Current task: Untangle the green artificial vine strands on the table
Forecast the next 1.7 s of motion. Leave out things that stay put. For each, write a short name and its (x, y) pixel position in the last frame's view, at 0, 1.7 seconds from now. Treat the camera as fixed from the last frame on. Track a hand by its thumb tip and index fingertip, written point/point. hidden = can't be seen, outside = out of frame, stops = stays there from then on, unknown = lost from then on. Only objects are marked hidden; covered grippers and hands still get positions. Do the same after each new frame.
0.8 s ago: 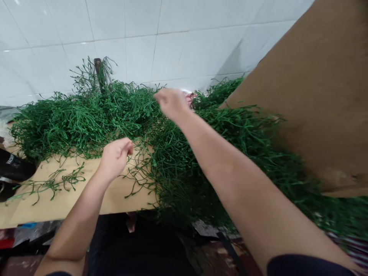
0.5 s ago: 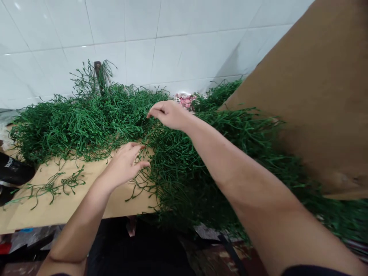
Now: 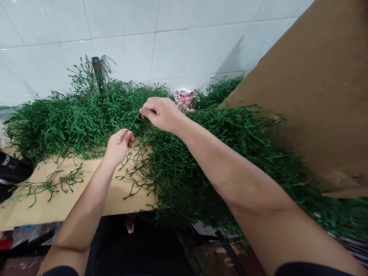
left hand: (134, 130)/(134, 141) (154, 133)/(137, 109)
right hand: (138, 115)/(144, 123) outside/(168, 7)

